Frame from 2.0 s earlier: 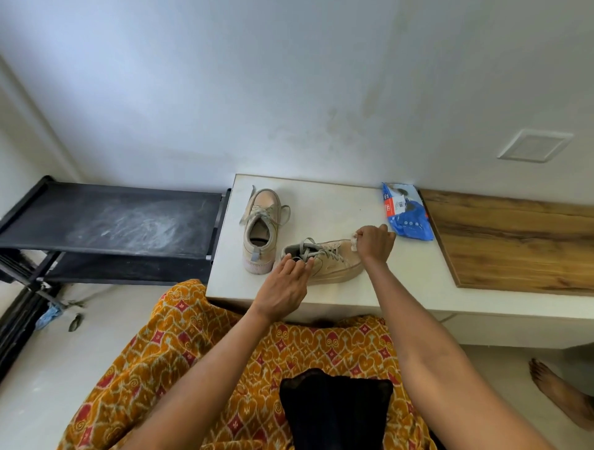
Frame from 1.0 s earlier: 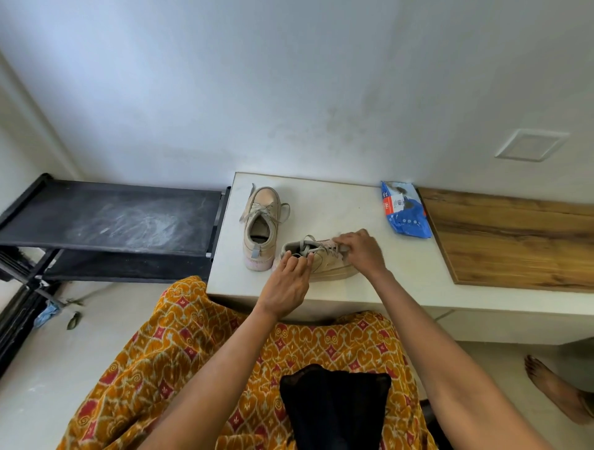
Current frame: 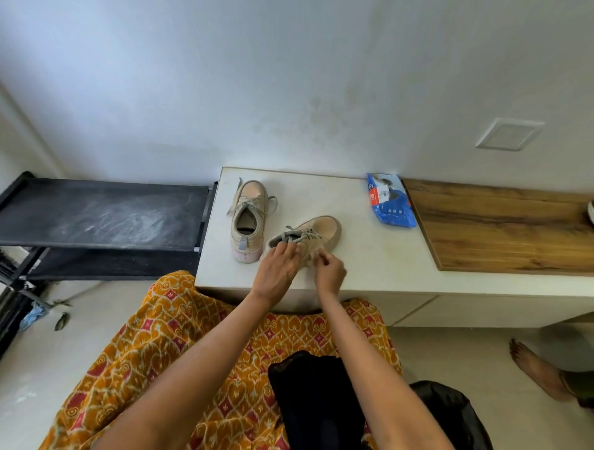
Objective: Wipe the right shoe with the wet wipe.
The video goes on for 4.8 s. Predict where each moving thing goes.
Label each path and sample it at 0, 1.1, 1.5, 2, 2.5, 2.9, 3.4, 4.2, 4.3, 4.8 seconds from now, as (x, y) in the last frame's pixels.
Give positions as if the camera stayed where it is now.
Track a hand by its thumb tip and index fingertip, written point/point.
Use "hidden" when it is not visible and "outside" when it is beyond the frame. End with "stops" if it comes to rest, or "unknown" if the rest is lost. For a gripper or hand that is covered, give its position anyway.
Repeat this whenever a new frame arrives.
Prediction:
white wet wipe: (317, 252) (318, 233) (314, 240) (314, 241) (323, 236) (316, 248) (325, 229) (311, 238) (308, 245) (310, 249)
left hand: (290, 265)/(297, 247) (294, 262)/(297, 256) (295, 260)/(294, 257) (299, 257)/(294, 253) (291, 258)/(297, 250) (290, 262)/(297, 252) (289, 260)/(295, 257) (298, 263)/(298, 252) stops
right hand: (319, 256)/(320, 250) (320, 234)/(318, 232) (313, 238)/(315, 231) (315, 243)/(315, 238) (323, 241)/(320, 229) (314, 253)/(311, 245) (321, 230)/(319, 228) (301, 250)/(308, 236) (299, 260)/(303, 244) (299, 260)/(304, 250)

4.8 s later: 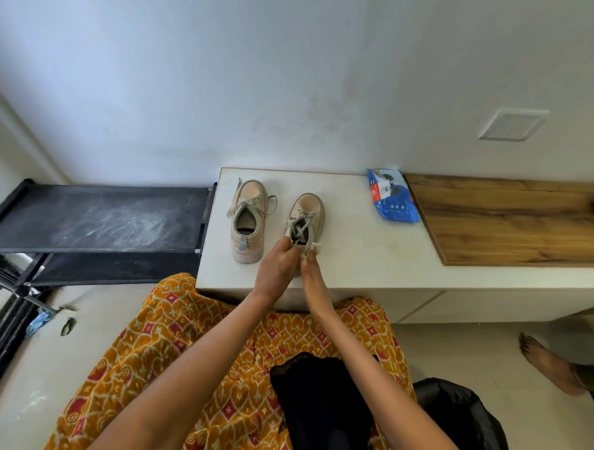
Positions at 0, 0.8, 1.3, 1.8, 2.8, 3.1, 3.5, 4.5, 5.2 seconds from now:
beige lace-up sneaker: (304, 226) (304, 227) (305, 228) (305, 228) (305, 229) (303, 231) (303, 231) (339, 244) (342, 249)
white wet wipe: (311, 248) (308, 257) (301, 263) (299, 266) (309, 248) (305, 259) (289, 242) stops
left hand: (301, 259)/(300, 253) (298, 261)/(301, 249) (295, 258)/(300, 248) (296, 251)/(295, 250) (295, 251)/(292, 251) (289, 267)/(295, 261) (281, 242)/(283, 241) (292, 261)/(299, 248) (302, 265)/(294, 248)
right hand: (299, 259)/(305, 248) (295, 266)/(305, 253) (295, 276)/(303, 260) (295, 275)/(307, 258) (292, 268)/(305, 248) (305, 272)/(308, 254) (298, 239)/(297, 231) (305, 245)/(308, 246) (304, 246)/(306, 249)

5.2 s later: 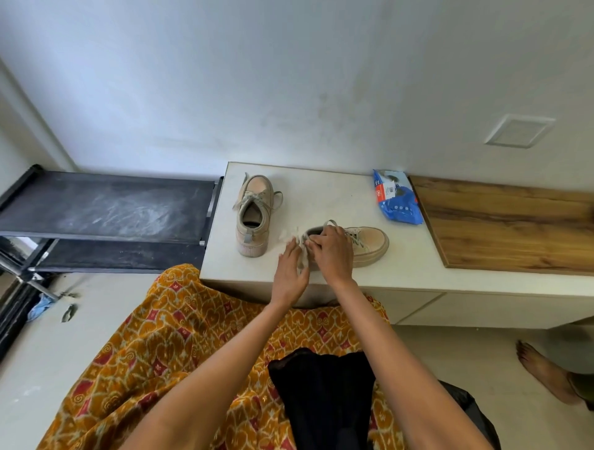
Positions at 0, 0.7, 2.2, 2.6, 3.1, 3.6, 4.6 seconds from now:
beige lace-up sneaker: (347, 246) (330, 231) (326, 214) (325, 213) (326, 215) stops
white wet wipe: (297, 239) (300, 249) (309, 223) (315, 220) (314, 218) (305, 229) (311, 203)
left hand: (307, 260)/(299, 244) (307, 266)/(303, 250) (324, 245)/(317, 232) (324, 239)/(323, 225) (325, 236)/(321, 223) (307, 231)/(297, 226) (324, 213)/(318, 204)
right hand: (309, 241)/(311, 245) (330, 250)/(327, 242) (334, 241)/(332, 231) (331, 241)/(331, 234) (332, 241)/(331, 233) (326, 242)/(330, 235) (343, 240)/(345, 235)

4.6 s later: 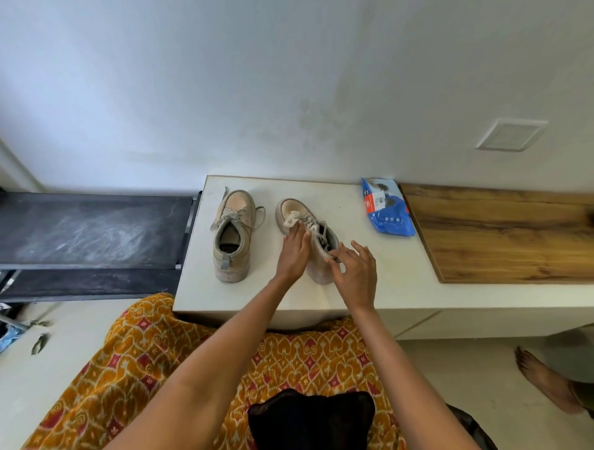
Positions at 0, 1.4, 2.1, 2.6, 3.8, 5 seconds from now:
beige lace-up sneaker: (310, 238) (315, 239) (325, 247) (319, 258) (303, 262) (302, 263)
white wet wipe: (294, 221) (329, 255) (370, 231) (356, 246) (326, 236) (323, 233)
left hand: (308, 232)/(302, 221) (312, 228)/(322, 223) (339, 228)/(342, 224) (330, 233)/(331, 231) (312, 237)/(312, 230) (309, 231)/(315, 225)
right hand: (330, 260)/(332, 254) (337, 255)/(333, 247) (370, 231)/(373, 225) (359, 247)/(359, 240) (325, 239)/(325, 233) (332, 230)/(329, 228)

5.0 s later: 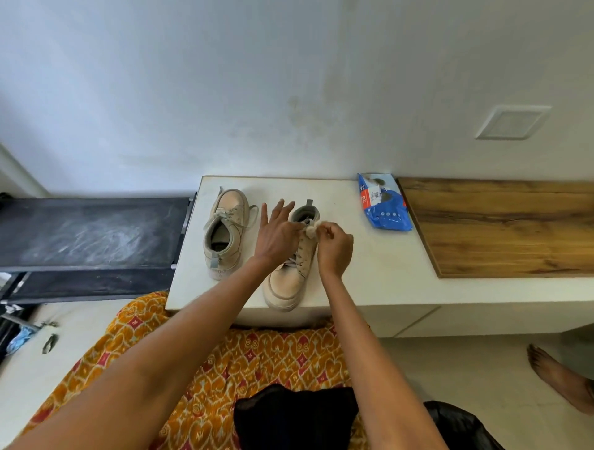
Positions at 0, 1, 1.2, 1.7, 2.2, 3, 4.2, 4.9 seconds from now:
beige lace-up sneaker: (292, 260) (291, 257) (288, 259) (285, 266) stops
white wet wipe: (313, 229) (302, 272) (317, 232) (309, 259) (307, 257) (304, 246) (313, 257) (306, 283)
left hand: (299, 228)/(305, 221) (289, 228)/(301, 219) (284, 234)/(295, 226) (280, 242)/(295, 232) (273, 243)/(292, 230) (274, 249)/(286, 227) (274, 257)/(284, 232) (267, 257)/(282, 233)
right hand: (322, 227)/(320, 224) (307, 268)/(307, 268) (322, 234)/(321, 235) (316, 255)/(313, 254) (309, 254)/(311, 256) (309, 243)/(303, 241) (312, 254)/(310, 252) (304, 290)/(302, 289)

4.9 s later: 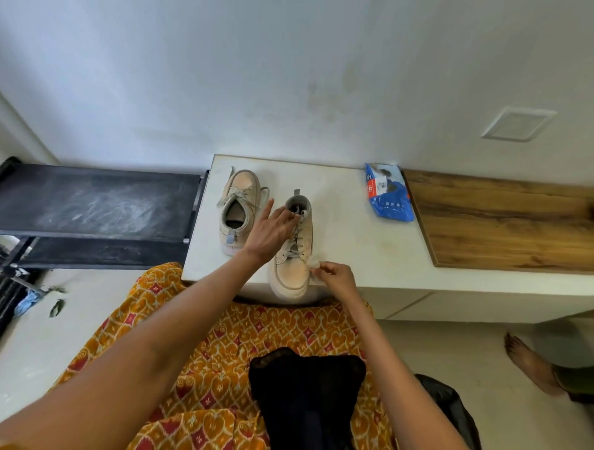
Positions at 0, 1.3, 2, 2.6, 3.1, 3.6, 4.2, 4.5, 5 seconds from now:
beige lace-up sneaker: (292, 248) (302, 234) (302, 234) (312, 232) (319, 230) (319, 228) (322, 227) stops
white wet wipe: (314, 264) (311, 259) (326, 249) (352, 238) (341, 260) (356, 242) (363, 246) (357, 239) (357, 236)
left hand: (278, 238)/(294, 215) (291, 220)/(302, 197) (293, 225)/(303, 196) (298, 225)/(305, 195) (301, 234)/(307, 203) (298, 221)/(307, 204) (295, 221)/(298, 218) (297, 230)/(303, 228) (294, 233)/(302, 229)
right hand: (312, 270)/(310, 269) (323, 247)/(320, 249) (328, 255)/(319, 256) (357, 240)/(356, 238) (346, 264)/(344, 261) (364, 248)/(363, 246) (372, 249)/(375, 249) (359, 244)/(363, 238) (343, 242)/(355, 235)

